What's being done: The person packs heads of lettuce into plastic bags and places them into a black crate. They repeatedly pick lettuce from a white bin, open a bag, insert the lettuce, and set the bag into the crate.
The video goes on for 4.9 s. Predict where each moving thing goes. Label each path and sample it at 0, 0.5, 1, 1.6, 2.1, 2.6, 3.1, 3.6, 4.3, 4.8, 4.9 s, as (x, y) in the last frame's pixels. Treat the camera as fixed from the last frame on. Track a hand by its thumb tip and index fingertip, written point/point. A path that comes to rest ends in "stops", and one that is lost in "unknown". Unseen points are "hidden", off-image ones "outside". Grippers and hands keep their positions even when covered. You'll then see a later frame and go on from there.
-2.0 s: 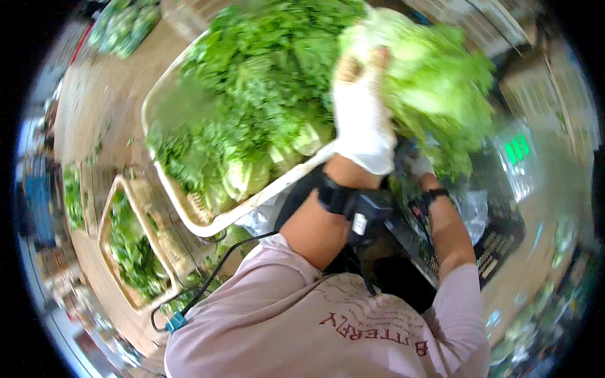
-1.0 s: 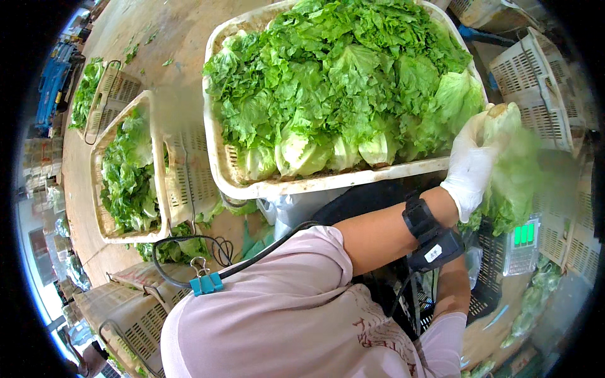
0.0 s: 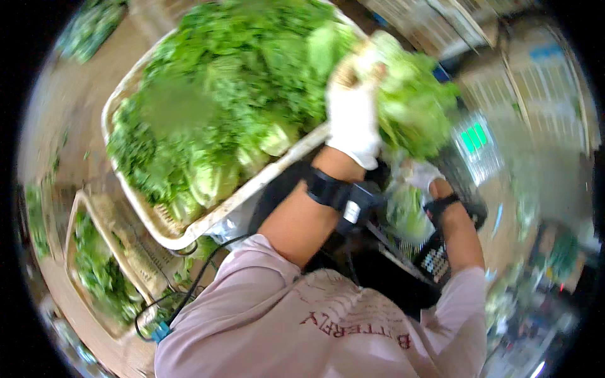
head of green lettuce: (408, 96) (431, 115) (420, 102) (433, 143) (411, 157) (462, 181) (416, 198) (427, 212) (460, 234) (416, 206) (423, 207)
long head of green lettuce: (406, 206) (418, 210) (440, 197) (491, 89) (286, 122) stops
clear plastic bag: (405, 203) (412, 215) (427, 211) (423, 211) (423, 211) (404, 210) (398, 213) (403, 209) (450, 225) (421, 211) (428, 206)
left hand: (390, 69)/(382, 55) (376, 62)/(373, 50) (367, 58)/(355, 39) (415, 109)/(411, 95) (393, 108)/(401, 100) (435, 139)/(437, 133) (391, 186)/(382, 184) (388, 156)/(391, 135) (435, 157)/(436, 155) (405, 185)/(395, 162) (412, 183)/(398, 166)
right hand: (402, 179)/(405, 172) (429, 199)/(432, 186) (470, 213)/(478, 205) (502, 149)/(500, 132) (407, 122)/(418, 96) (450, 229)/(445, 223) (456, 230)/(455, 221) (460, 232)/(458, 222) (499, 257)/(505, 244) (468, 222)/(474, 225) (475, 202)/(488, 202)

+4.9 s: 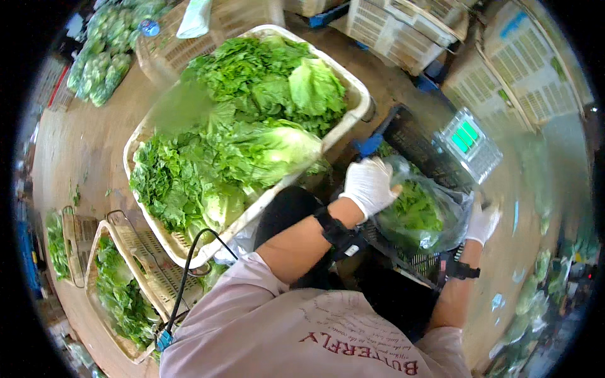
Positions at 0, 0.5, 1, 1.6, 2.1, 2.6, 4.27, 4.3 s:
head of green lettuce: (315, 88) (310, 87) (398, 85) (437, 214) (418, 225) (416, 224) (448, 216) (440, 215)
clear plastic bag: (423, 210) (380, 190) (388, 180) (418, 203) (414, 208) (424, 206) (468, 328) (468, 328)
left hand: (398, 189)/(383, 176) (403, 224)/(391, 220) (404, 216)/(393, 209) (403, 176)/(401, 166) (398, 169)/(394, 160) (398, 170)/(392, 162) (393, 228)/(407, 189) (392, 227)/(409, 191)
right hand: (471, 195)/(486, 193) (303, 88)/(328, 65) (410, 113)/(442, 88) (435, 221)/(455, 196) (430, 214)/(440, 199) (422, 206)/(427, 196) (426, 253)/(445, 232) (422, 252)/(446, 233)

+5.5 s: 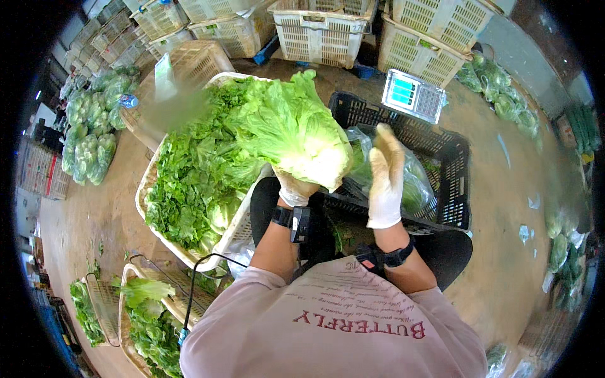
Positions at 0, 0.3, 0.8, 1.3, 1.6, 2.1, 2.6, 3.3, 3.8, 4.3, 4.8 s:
head of green lettuce: (298, 132) (329, 123) (328, 132) (333, 138) (322, 143) (342, 128) (429, 127) (426, 119) (364, 144) (379, 164) (397, 172)
clear plastic bag: (406, 180) (406, 180) (406, 180) (406, 180) (406, 180) (406, 180) (387, 164) (387, 163) (401, 121) (401, 143) (465, 181)
loose lettuce leaf: hidden hidden hidden hidden (390, 94) (208, 231) hidden hidden hidden hidden hidden
left hand: (270, 148)/(306, 124) (297, 140)/(334, 131) (301, 146)/(338, 132) (308, 149)/(342, 139) (309, 152)/(334, 140) (317, 154)/(335, 144) (371, 159)/(375, 162) (376, 164)/(365, 160) (320, 114)/(334, 120) (335, 121)/(340, 127) (316, 111)/(323, 110)
right hand: (343, 162)/(350, 136) (382, 160)/(358, 151) (355, 184)/(366, 158) (377, 175)/(381, 163) (392, 152)/(387, 147) (357, 179)/(373, 140) (432, 148)/(419, 139) (426, 138)/(420, 132) (385, 169)/(384, 149) (415, 173)/(412, 148) (445, 141)/(441, 135)

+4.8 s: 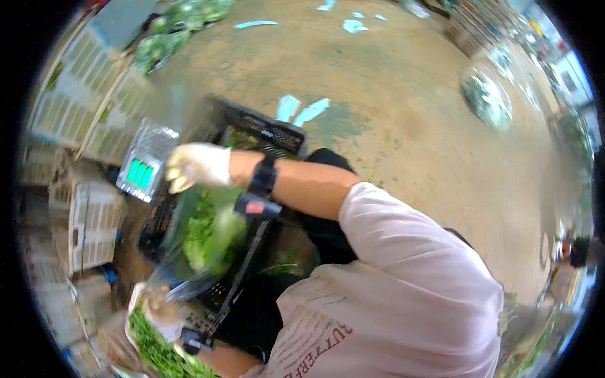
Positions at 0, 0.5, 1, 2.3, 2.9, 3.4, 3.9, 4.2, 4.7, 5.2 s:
head of green lettuce: (212, 232) (228, 250) (221, 249) (219, 259) (213, 246) (208, 246) (261, 94) (334, 108) (214, 48) hidden
clear plastic bag: (203, 232) (237, 223) (212, 240) (203, 257) (208, 244) (203, 245) (276, 86) (342, 106) (218, 46) hidden
left hand: (150, 298)/(150, 285) (167, 269)/(177, 255) (195, 262)/(193, 268) (207, 250)/(202, 239) (244, 268)/(242, 264) (228, 279)/(214, 269) (191, 309)/(179, 299) (196, 297)/(193, 289) (202, 291)/(200, 285) (194, 354)/(181, 360)
right hand: (177, 177)/(171, 180) (214, 287)/(184, 272) (221, 221)/(226, 217) (210, 247)/(207, 240) (207, 187)/(203, 187) (172, 216)/(177, 219) (418, 9)/(407, 13) (331, 38)/(328, 46) (239, 25)/(243, 31) (269, 156)/(253, 158)

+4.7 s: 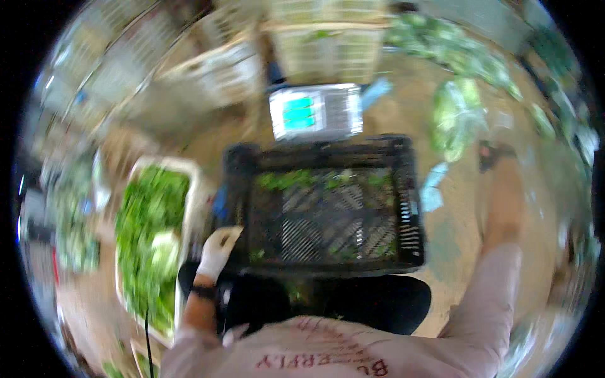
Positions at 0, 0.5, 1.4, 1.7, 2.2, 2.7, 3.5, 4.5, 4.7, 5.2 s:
loose lettuce leaf: hidden (160, 315) (160, 315) (160, 315) (160, 315) (160, 315) (160, 315) (135, 329) (144, 365) (144, 365)
clear plastic bag: hidden hidden hidden hidden (214, 310) (190, 319) (189, 323) (312, 295) (330, 286) (209, 308)
left hand: (235, 239)/(238, 232) (166, 253)/(151, 242) (213, 334)/(216, 327) (231, 311)/(222, 302) (210, 317)/(207, 315) (183, 324)/(189, 331) (211, 330)/(210, 317) (137, 347)/(136, 344) (139, 374)/outside (232, 321)/(224, 293)
right hand: (487, 131)/(482, 136) (409, 269)/(400, 253) (267, 303)/(267, 303) (287, 305)/(289, 305) (300, 305)/(299, 304) (253, 315)/(263, 321) (176, 332)/(180, 331) (260, 264)/(263, 261) (295, 238)/(292, 234) (207, 330)/(200, 317)

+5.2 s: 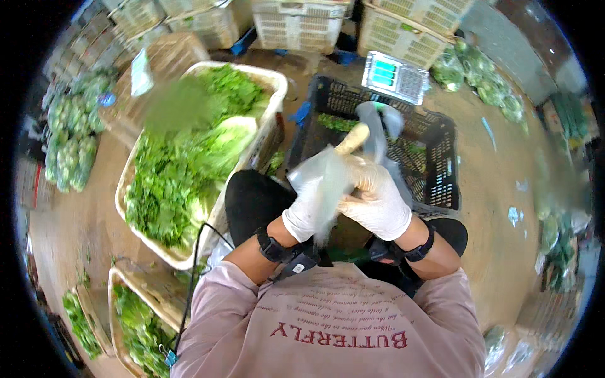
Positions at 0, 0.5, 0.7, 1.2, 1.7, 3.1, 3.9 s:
long head of green lettuce: (224, 146) (224, 146) (224, 146) (224, 146) (224, 146) (224, 146) (287, 148)
clear plastic bag: (345, 165) (352, 129) (363, 147) (351, 114) (365, 138) (384, 147) (391, 142)
left hand: (357, 189)/(362, 154) (335, 78)/(340, 68) (352, 105)/(354, 91) (328, 85)/(333, 85) (352, 97)/(355, 93) (293, 121)/(289, 79) (245, 105)/(268, 102)
right hand: (339, 189)/(339, 170) (398, 130)/(402, 104) (361, 144)/(363, 120) (368, 146)/(376, 128) (367, 154)/(367, 153) (423, 133)/(419, 130) (416, 125)/(410, 126)

